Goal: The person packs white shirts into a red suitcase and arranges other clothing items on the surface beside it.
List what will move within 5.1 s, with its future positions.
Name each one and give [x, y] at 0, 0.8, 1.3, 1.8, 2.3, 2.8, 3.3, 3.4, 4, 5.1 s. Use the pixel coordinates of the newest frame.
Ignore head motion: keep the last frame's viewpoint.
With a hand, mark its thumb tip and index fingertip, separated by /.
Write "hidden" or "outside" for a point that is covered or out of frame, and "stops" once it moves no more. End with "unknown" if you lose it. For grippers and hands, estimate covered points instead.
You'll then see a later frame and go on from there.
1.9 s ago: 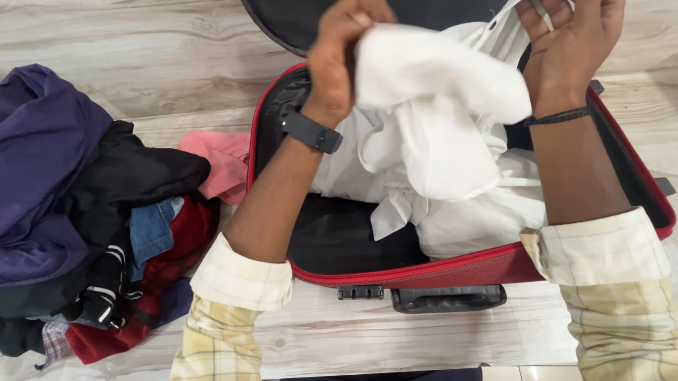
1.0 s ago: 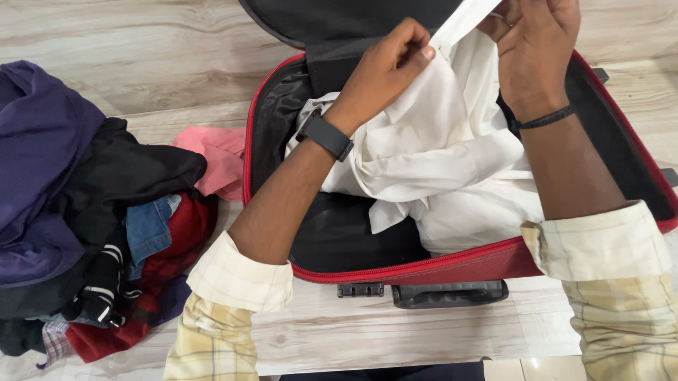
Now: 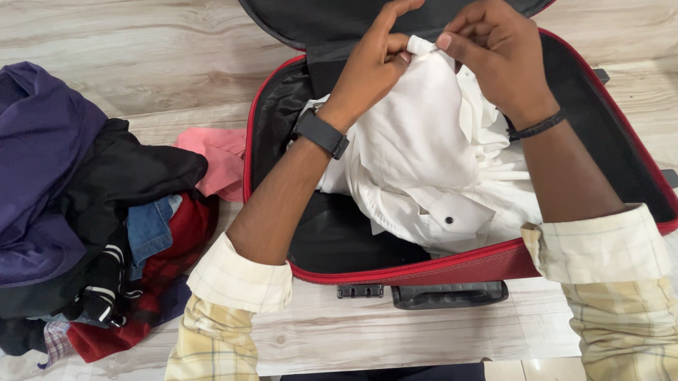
left hand: [407, 61]/outside [420, 62]/outside [427, 72]/outside [428, 67]/[477, 16] [418, 61]/[465, 4] [357, 47]/[369, 42] [427, 76]/[417, 65] [426, 77]/[418, 70] [422, 57]/[419, 51] [425, 66]/[419, 61]
right hand: [443, 41]/[455, 37] [416, 76]/[436, 55] [432, 56]/[443, 55] [444, 60]/[439, 60] [444, 51]/[439, 52] outside outside/[493, 0] [500, 1]/[484, 4] [431, 59]/[441, 48] [456, 38]/[453, 40]

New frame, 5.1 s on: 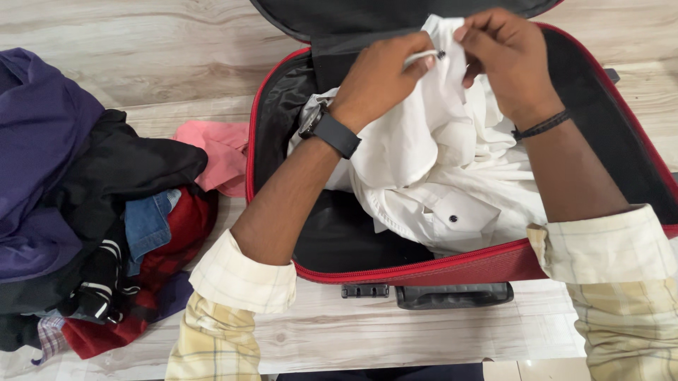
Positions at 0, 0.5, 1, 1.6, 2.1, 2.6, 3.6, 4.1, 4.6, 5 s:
white shirt with black buttons: [432, 143] [434, 137] [422, 137] [401, 118] [400, 118] [409, 128] [396, 92] [402, 92] [394, 109] [386, 125]
left hand: [433, 59]/[427, 54] outside/[368, 16] [397, 45]/[406, 12] unknown
right hand: [465, 31]/[462, 33] outside/[545, 0] [460, 32]/[450, 23] [436, 128]/[451, 99] [483, 95]/[502, 44] [455, 43]/[443, 28] [531, 3]/outside [552, 14]/[557, 5] [394, 121]/[409, 110] [420, 83]/[407, 99]

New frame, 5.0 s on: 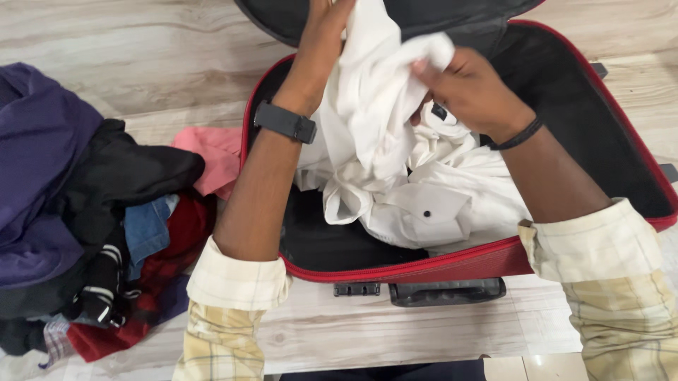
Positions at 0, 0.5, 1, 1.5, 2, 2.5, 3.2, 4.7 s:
white shirt with black buttons: [379, 122] [400, 133] [380, 128] [381, 132] [389, 104] [391, 120] [394, 120] [404, 136]
left hand: [345, 8]/outside [406, 35]/[411, 5] [346, 14]/[327, 5] [376, 53]/[361, 55] [383, 6]/[374, 14] [411, 35]/[404, 47] [414, 48]/[408, 53] [420, 55]/[403, 97]
right hand: [411, 78]/[399, 94] [479, 11]/outside [418, 176]/[416, 162] [413, 172]/[402, 160] [450, 24]/[444, 15] [420, 49]/[438, 41] [427, 49]/[426, 45] [456, 41]/[442, 46]

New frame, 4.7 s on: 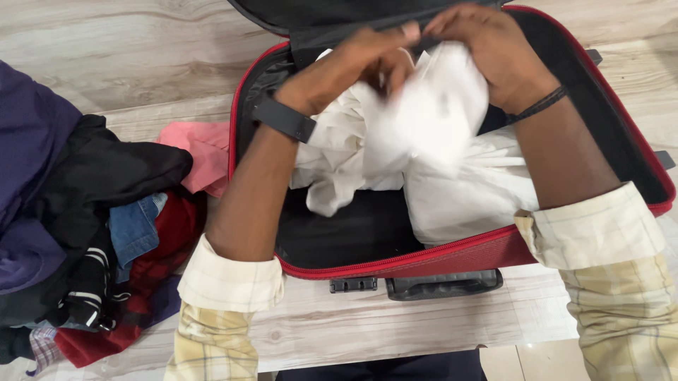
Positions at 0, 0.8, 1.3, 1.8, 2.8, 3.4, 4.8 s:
white shirt with black buttons: [397, 127] [386, 142] [388, 121] [368, 107] [441, 112] [399, 102] [404, 77]
left hand: [411, 43]/[395, 87] [398, 77]/[396, 87] [419, 101]/[407, 63] outside [410, 43]/outside [324, 19]/[333, 7] [399, 51]/[403, 34]
right hand: [448, 29]/[433, 34] [465, 120]/[463, 111] [477, 1]/[463, 12] [438, 31]/outside outside [465, 5]/outside [449, 1]/outside

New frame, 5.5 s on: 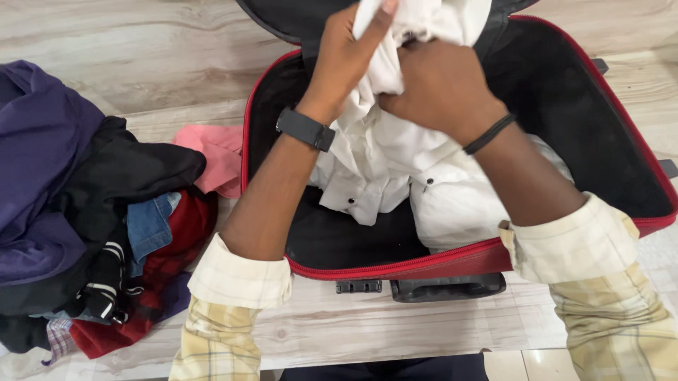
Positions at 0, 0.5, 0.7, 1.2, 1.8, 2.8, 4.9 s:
white shirt with black buttons: [387, 125] [395, 111] [399, 115] [399, 114] [398, 113] [399, 114] [412, 86]
left hand: [392, 6]/[388, 36] outside/[373, 5] [380, 7]/[388, 18] [394, 4]/[384, 15] [389, 12]/[378, 20] [407, 17]/[392, 10] [377, 48]/[402, 48]
right hand: [381, 101]/[403, 71] [402, 3]/[427, 17] [400, 13]/[423, 3] unknown

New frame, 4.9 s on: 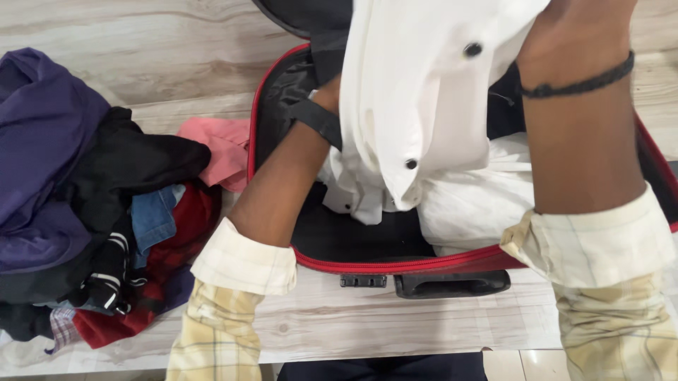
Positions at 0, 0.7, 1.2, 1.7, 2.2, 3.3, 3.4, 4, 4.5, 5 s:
white shirt with black buttons: [418, 85] [393, 70] [384, 87] [378, 120] [413, 93] [202, 99] [172, 94] [203, 165] [183, 179] [176, 213]
left hand: [384, 46]/[408, 46] [383, 42]/[391, 25] [367, 15]/outside [395, 2]/outside [412, 16]/outside [163, 129]/[66, 13] [130, 133]/[82, 28] [234, 177]/[234, 137] [249, 188]/[223, 144] [235, 188]/[219, 170]
right hand: outside outside [506, 31]/[512, 15] [360, 108]/[355, 65] outside [264, 11]/outside [244, 28]/[228, 21] [282, 161]/[252, 101] [284, 162]/[254, 124] [390, 161]/[373, 126]

